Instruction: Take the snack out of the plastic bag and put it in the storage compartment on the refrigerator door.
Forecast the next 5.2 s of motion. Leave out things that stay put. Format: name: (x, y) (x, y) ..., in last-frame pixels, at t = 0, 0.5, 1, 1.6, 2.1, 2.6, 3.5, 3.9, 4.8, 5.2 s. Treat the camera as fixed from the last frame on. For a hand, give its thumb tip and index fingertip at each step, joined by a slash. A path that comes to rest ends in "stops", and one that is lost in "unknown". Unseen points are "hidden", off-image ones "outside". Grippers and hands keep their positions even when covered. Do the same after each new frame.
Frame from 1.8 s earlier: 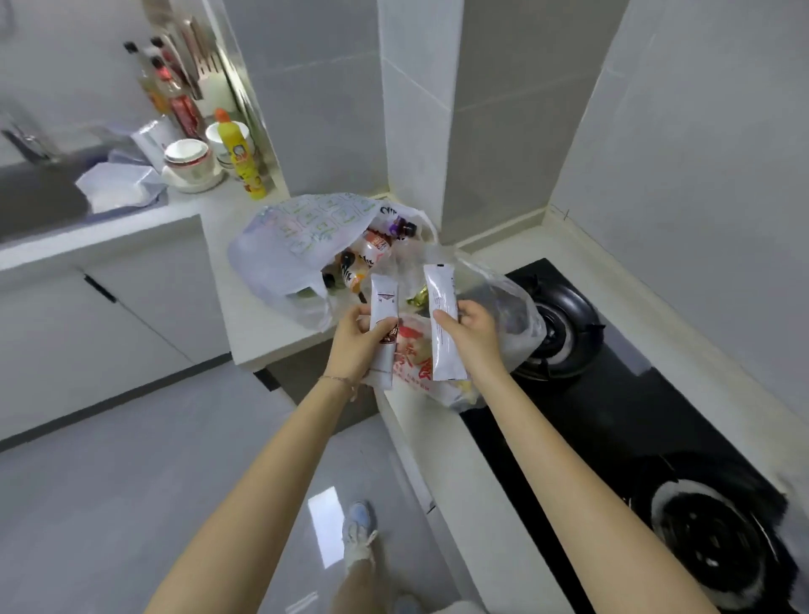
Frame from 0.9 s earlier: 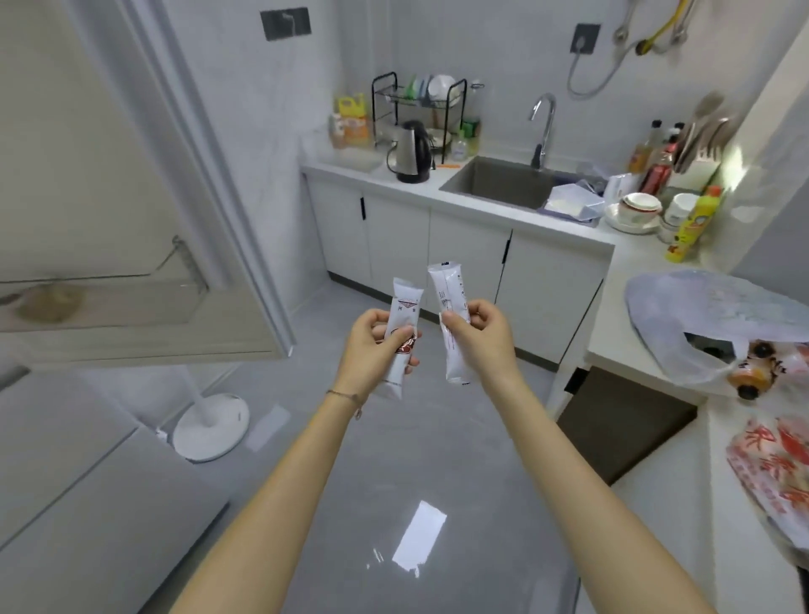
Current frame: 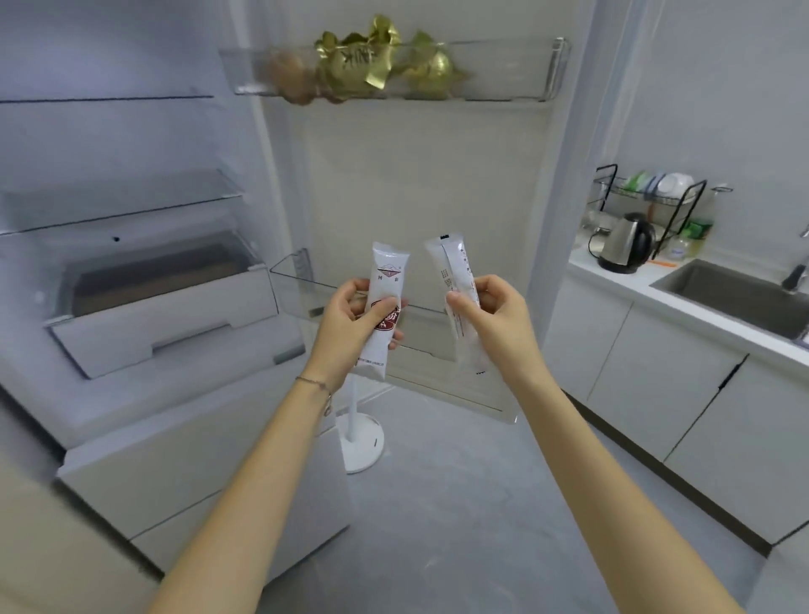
white stick packet with red logo: (382, 311) (345, 240) (361, 226) (367, 301) (357, 322) hidden hidden hidden outside hidden
white stick packet with small print: (460, 304) (399, 225) (357, 204) (370, 283) (372, 308) (369, 309) hidden hidden hidden hidden
left hand: (394, 300)/(383, 293) (349, 214)/(341, 207) (339, 204)/(337, 197) (336, 287)/(343, 275) (341, 293)/(341, 295) (362, 266)/(386, 235) outside outside outside outside
right hand: (449, 293)/(455, 295) (399, 223)/(402, 222) (373, 207)/(378, 205) (389, 293)/(389, 286) (378, 304)/(376, 306) (397, 273)/(424, 234) outside outside unknown

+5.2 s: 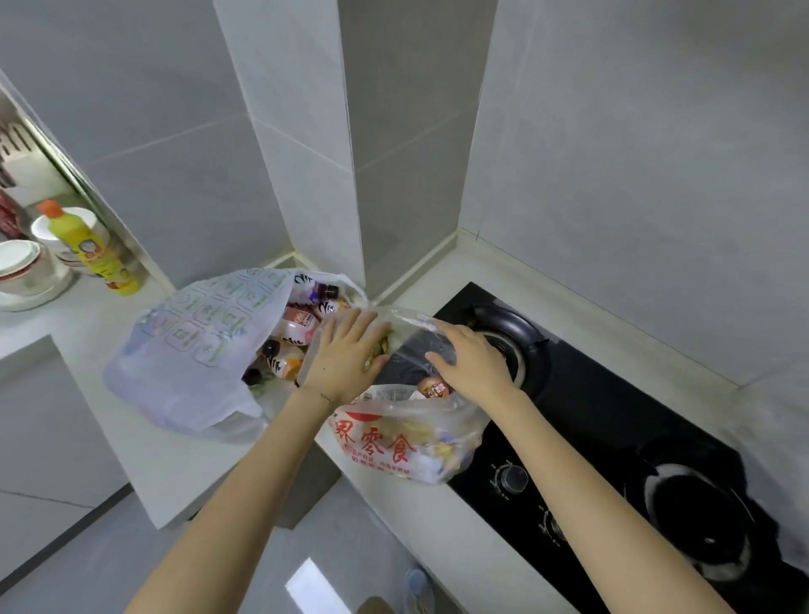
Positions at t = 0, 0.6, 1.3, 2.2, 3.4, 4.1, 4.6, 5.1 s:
gold foil snack pouch: (383, 344) (381, 345) (378, 345) (378, 354) (357, 326) (144, 570) hidden hidden
small round cup with orange lid: (434, 387) (431, 383) (417, 384) (412, 357) (411, 330) (216, 527) hidden hidden
left hand: (388, 353)/(386, 325) (400, 376)/(408, 352) (371, 363)/(377, 331) (377, 374)/(375, 338) (373, 336)/(364, 316) (177, 580)/(161, 551) unknown
right hand: (428, 352)/(436, 319) (428, 385)/(428, 362) (423, 377)/(423, 381) (420, 348)/(419, 343) (411, 332)/(419, 317) (216, 513)/(222, 481) unknown

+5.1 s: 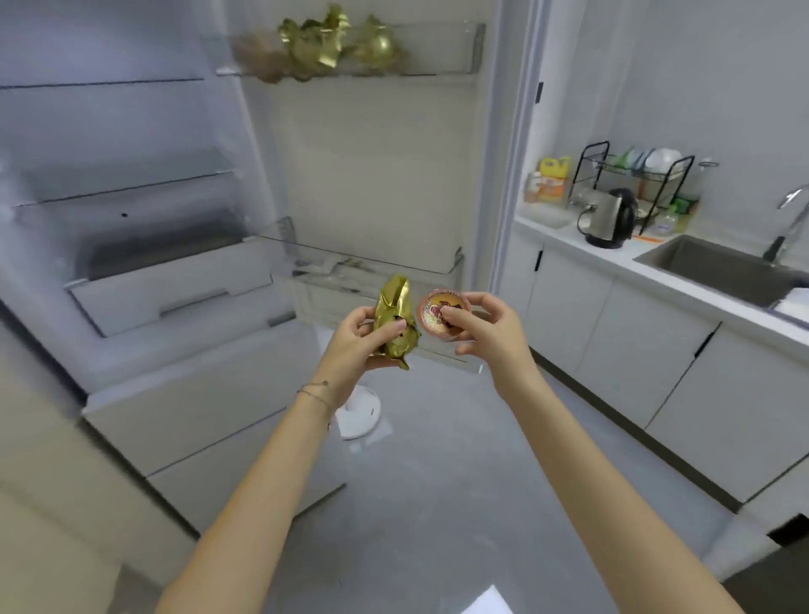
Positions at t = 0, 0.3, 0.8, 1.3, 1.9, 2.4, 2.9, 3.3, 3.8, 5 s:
gold foil snack pouch: (394, 320) (319, 260) (292, 120) outside outside (335, 17) (342, 33) (347, 31) (345, 30) hidden
small round cup with orange lid: (444, 314) (363, 240) (337, 105) outside outside outside (421, 37) (426, 43) (430, 58) hidden
left hand: (402, 326)/(396, 318) (323, 265)/(318, 260) (292, 122)/(297, 121) outside/(252, 2) outside (340, 11)/(338, 7) (339, 16)/(344, 11) (338, 16)/outside (335, 8)/outside (733, 155)/(760, 70)
right hand: (442, 311)/(448, 302) (361, 238)/(368, 232) (333, 97)/(342, 97) outside outside outside (430, 19)/(425, 22) (443, 17)/(436, 17) (449, 15)/(455, 33) outside

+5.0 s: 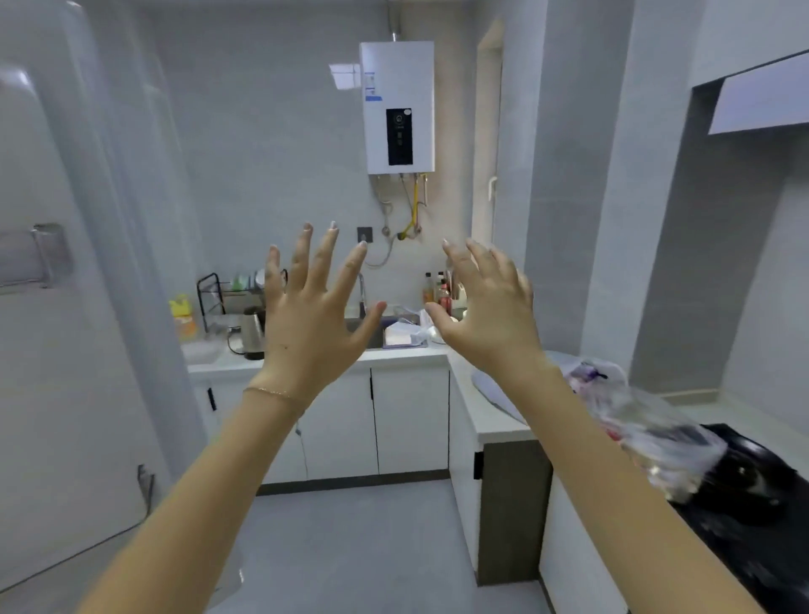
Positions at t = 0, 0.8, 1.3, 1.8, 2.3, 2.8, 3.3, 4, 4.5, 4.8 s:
yellow and white snack packet: hidden hidden hidden (653, 435) (653, 435) (653, 435) (653, 435) (653, 435) (653, 435) (654, 399)
small blue and red snack packet: hidden hidden hidden hidden hidden hidden hidden (647, 411) (685, 420) (691, 417)
left hand: (381, 299)/(359, 247) (602, 365)/(591, 338) (620, 377)/(614, 363) (626, 389)/(617, 378) (616, 408)/(620, 398) (601, 414)/(602, 411) (586, 418)/(589, 409) (642, 401)/(641, 405) (652, 440)/(651, 445) (654, 408)/(649, 405)
right hand: (431, 301)/(448, 238) (658, 374)/(674, 339) (668, 399)/(688, 377) (666, 405)/(678, 390) (641, 418)/(651, 407) (608, 419)/(617, 414) (604, 424)/(615, 422) (637, 414)/(643, 407) (676, 420)/(686, 416) (685, 416)/(692, 414)

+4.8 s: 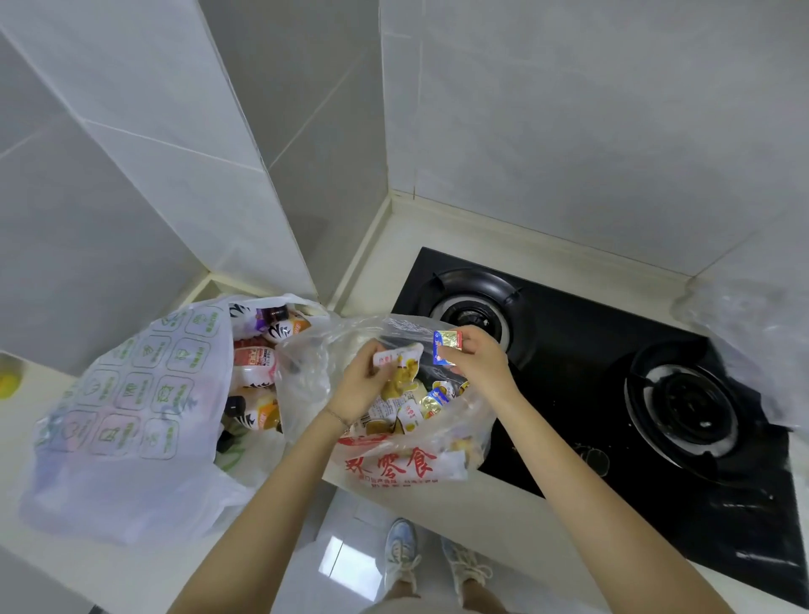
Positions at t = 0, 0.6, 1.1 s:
yellow and white snack packet: (399, 368) (348, 433) outside
small blue and red snack packet: (447, 347) (405, 379) outside
left hand: (394, 360)/(388, 366) (361, 431)/(331, 408) outside
right hand: (440, 350)/(445, 339) (393, 387)/(396, 375) outside

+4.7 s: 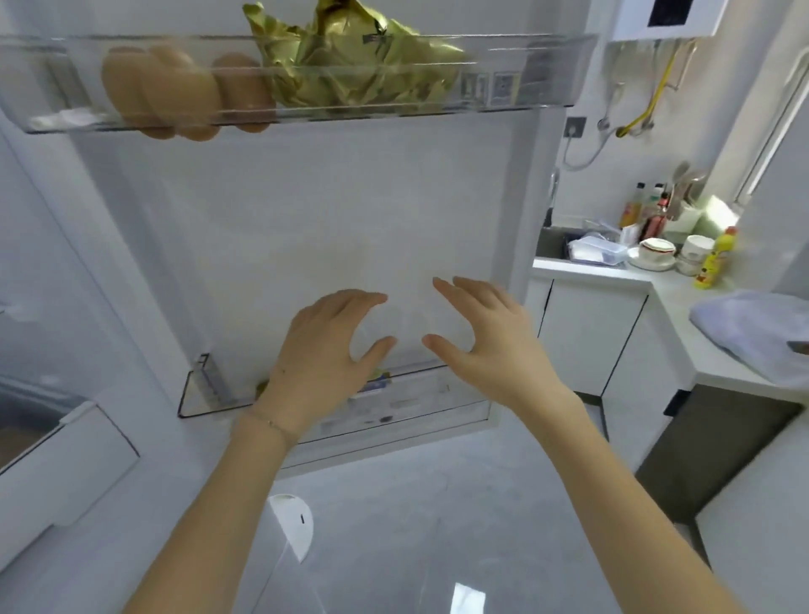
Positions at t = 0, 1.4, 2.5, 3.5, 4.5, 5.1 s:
left hand: (392, 334)/(384, 298) outside outside outside outside outside
right hand: (427, 331)/(438, 273) outside outside outside outside outside

